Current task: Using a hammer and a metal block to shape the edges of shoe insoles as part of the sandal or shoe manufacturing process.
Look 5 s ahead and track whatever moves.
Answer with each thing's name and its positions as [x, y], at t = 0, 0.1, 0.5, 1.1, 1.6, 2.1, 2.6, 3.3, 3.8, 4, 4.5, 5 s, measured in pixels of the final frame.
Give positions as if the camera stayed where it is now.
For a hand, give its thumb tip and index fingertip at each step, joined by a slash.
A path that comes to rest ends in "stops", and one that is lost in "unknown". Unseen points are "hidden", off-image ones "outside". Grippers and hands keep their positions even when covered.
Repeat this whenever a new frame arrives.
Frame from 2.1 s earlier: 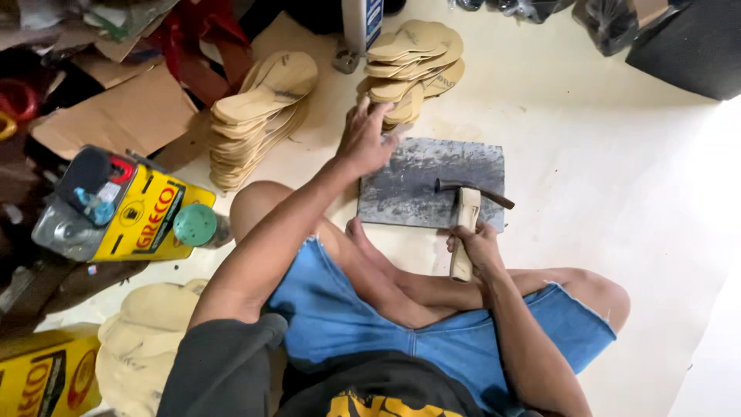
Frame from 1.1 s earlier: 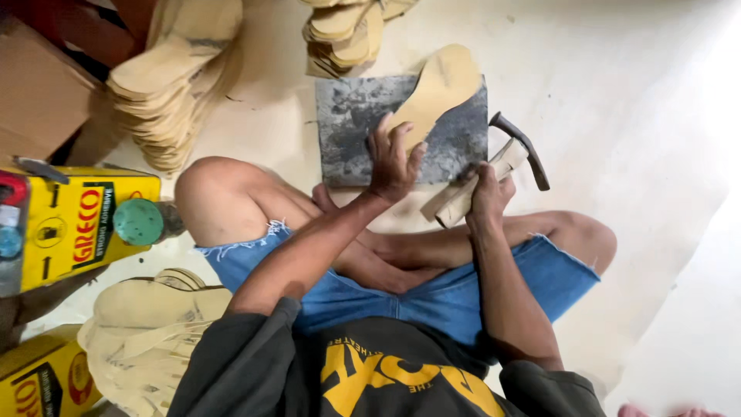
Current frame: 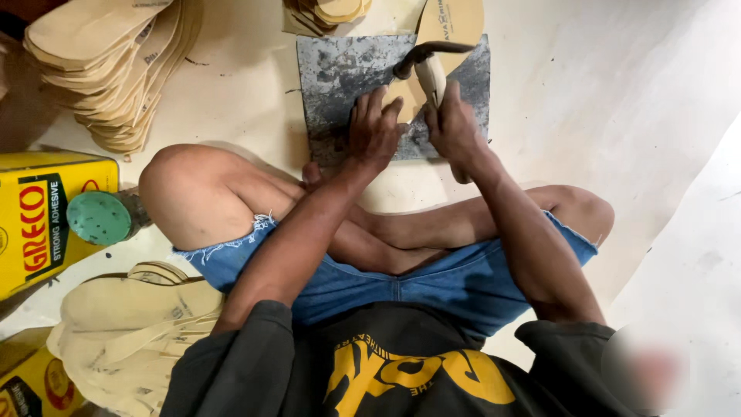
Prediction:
hammer with wooden handle: [433, 81] [443, 77] [467, 99] [474, 111] [445, 129] [427, 141] [411, 118] [416, 87] [437, 107] [461, 101] [449, 124] [417, 138]
left hand: [406, 128]/[399, 99] [406, 128]/[399, 99] [413, 125]/[401, 99] [386, 111]/[399, 98] [373, 107]/[396, 97] [367, 120]/[372, 62] [386, 127]/[362, 58] [385, 131]/[348, 57] [387, 129]/[351, 59] [389, 132]/[382, 80] [390, 132]/[380, 89] [369, 126]/[370, 70]
right hand: [418, 108]/[436, 101] [433, 103]/[445, 94] [446, 120]/[463, 108] [470, 130]/[480, 122] [451, 150]/[456, 130] [433, 156]/[438, 138] [417, 138]/[432, 132] [422, 113]/[433, 110] [438, 131]/[449, 126] [449, 126]/[464, 122] [450, 150]/[464, 141] [419, 163]/[432, 149]

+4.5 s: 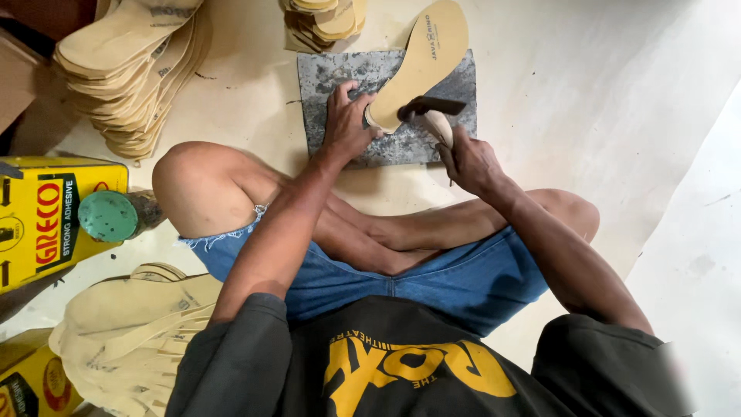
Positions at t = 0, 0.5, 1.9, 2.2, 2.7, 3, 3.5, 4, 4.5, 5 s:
hammer with wooden handle: [438, 125] [408, 139] [490, 133] [484, 124] [485, 125] [475, 121] [423, 71] [451, 108] [451, 106] [429, 142]
tan insole with small logo: [421, 65] [422, 63] outside outside outside outside hidden hidden hidden hidden
tan insole with small logo: hidden hidden outside outside outside [422, 59] [419, 61] [424, 57] [423, 63] [426, 65]
left hand: [384, 135]/[374, 95] [364, 130]/[364, 78] outside outside [415, 23]/outside [399, 135]/[390, 105] [399, 131]/[390, 111] [405, 125]/[391, 108] [396, 127]/[391, 111] [379, 134]/[383, 96]
right hand: [439, 150]/[452, 141] [411, 163]/[423, 150] [467, 135]/[465, 142] [463, 131]/[465, 141] [469, 128]/[468, 136] [456, 139]/[468, 139] [422, 96]/[434, 89] [435, 127]/[450, 121] [447, 135]/[460, 123] [428, 161]/[441, 153]

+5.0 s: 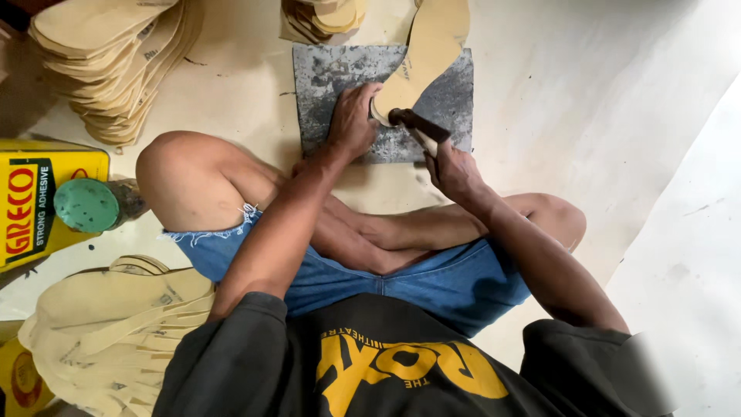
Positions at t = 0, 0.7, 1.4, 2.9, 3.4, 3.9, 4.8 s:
hammer with wooden handle: [425, 137] [412, 124] [415, 99] [432, 144] [423, 132] [413, 102] [466, 132]
tan insole with small logo: [425, 58] [423, 57] [425, 51] [427, 59] [428, 58] [433, 60] outside
left hand: [374, 126]/[380, 88] [377, 119]/[364, 57] [385, 122]/[351, 56] [385, 122]/[367, 70] [386, 123]/[359, 68] [385, 119]/[359, 67] outside
right hand: [423, 156]/[436, 148] [418, 143]/[426, 124] [415, 121]/[424, 111] [430, 160]/[443, 156] [416, 153]/[430, 148] [417, 134]/[431, 130] [443, 139]/[439, 159]

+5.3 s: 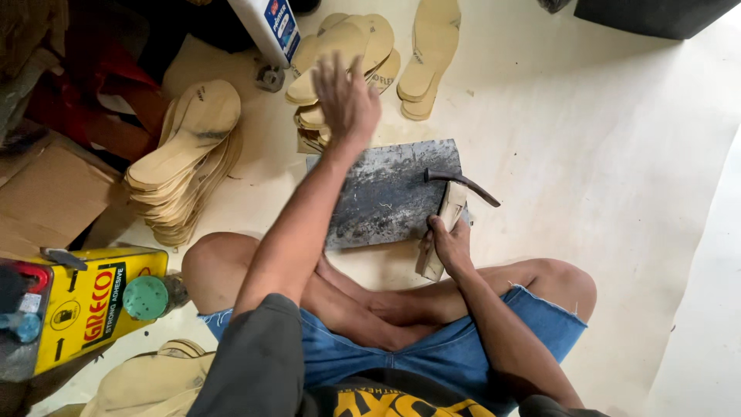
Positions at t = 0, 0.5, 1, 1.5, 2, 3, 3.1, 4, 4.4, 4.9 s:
hammer with wooden handle: [449, 210] [447, 210] [446, 188] [411, 172] [426, 203] [408, 224] [404, 220] [395, 178] [406, 175] [420, 213]
tan insole with small logo: [329, 60] [393, 128] [406, 158] [403, 160] [404, 162] [401, 160] [401, 162] [402, 156] [403, 157] [407, 161]
left hand: [371, 86]/[357, 53] [388, 166]/[370, 145] [393, 208]/[383, 190] [394, 210]/[381, 190] [378, 205]/[381, 200] [362, 202]/[378, 193] [361, 200]/[375, 186] [375, 208]/[349, 165] [375, 210]/[352, 171] [377, 213]/[372, 190]
right hand: [431, 216]/[431, 230] [434, 218]/[433, 224] [431, 205]/[440, 193] [405, 195]/[417, 188] [416, 221]/[429, 215] [414, 236]/[417, 223] [409, 236]/[415, 207] [404, 198]/[412, 198] [409, 196]/[415, 198] [424, 233]/[438, 224]

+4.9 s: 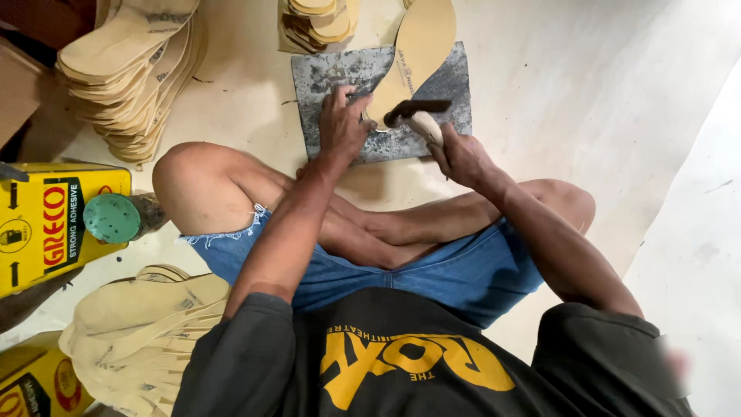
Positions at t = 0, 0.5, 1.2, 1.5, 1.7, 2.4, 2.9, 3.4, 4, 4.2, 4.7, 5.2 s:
hammer with wooden handle: [425, 125] [442, 106] [407, 125] [417, 101] [462, 138] [450, 123] [447, 128] [470, 134] [399, 75] [406, 66] [421, 91] [435, 109]
tan insole with small logo: [412, 63] [410, 59] [414, 57] [410, 57] [410, 57] outside outside stops
tan insole with FLEX print: hidden hidden hidden outside outside outside outside [401, 66] [399, 57] [400, 54] [399, 57] [401, 62]
left hand: [374, 126]/[368, 99] [364, 112]/[368, 95] [349, 114]/[367, 96] [364, 97]/[342, 76] [388, 127]/[368, 98] outside outside [394, 143]/[384, 106] [389, 125]/[377, 102] [388, 121]/[377, 97] [387, 122]/[375, 100] [367, 128]/[374, 105]
right hand: [429, 148]/[443, 138] [439, 129]/[452, 120] [414, 147]/[425, 143] [414, 124]/[420, 131] [444, 146]/[441, 150] [425, 131]/[425, 141] [426, 132]/[427, 141] [446, 147]/[456, 148] [387, 104]/[404, 98] [399, 92]/[411, 86] [411, 116]/[424, 111] [425, 131]/[439, 128]

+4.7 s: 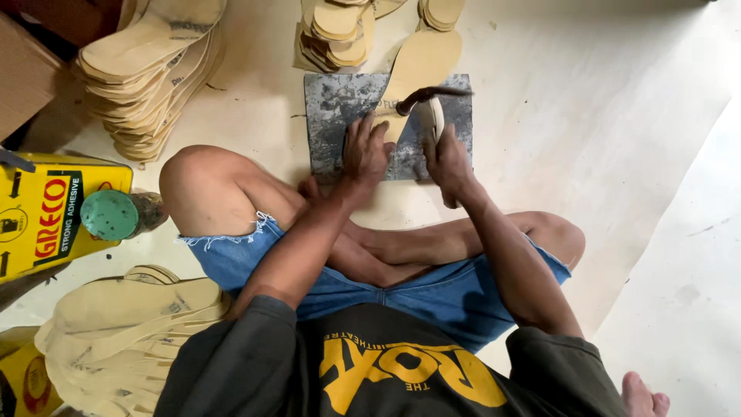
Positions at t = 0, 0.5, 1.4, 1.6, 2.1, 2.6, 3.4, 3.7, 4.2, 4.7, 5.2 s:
hammer with wooden handle: [432, 118] [444, 136] [416, 160] [398, 138] [403, 133] [410, 97] [425, 154] [438, 135] [447, 125] [411, 151] [399, 147]
left hand: [396, 143]/[386, 121] [375, 147]/[384, 126] [356, 137]/[365, 101] [347, 139]/[340, 95] [382, 140]/[348, 94] [379, 139]/[350, 98] [381, 142]/[364, 104] [379, 143]/[377, 118] [370, 144]/[377, 118] [357, 136]/[361, 110] [354, 134]/[353, 106]
right hand: [420, 140]/[433, 137] [433, 156]/[446, 154] [413, 173]/[413, 170] [405, 162]/[414, 154] [406, 152]/[414, 130] [404, 128]/[418, 124] [422, 173]/[437, 167] [433, 159]/[445, 152] [437, 146]/[444, 147] [418, 179]/[430, 166] [400, 170]/[411, 162]

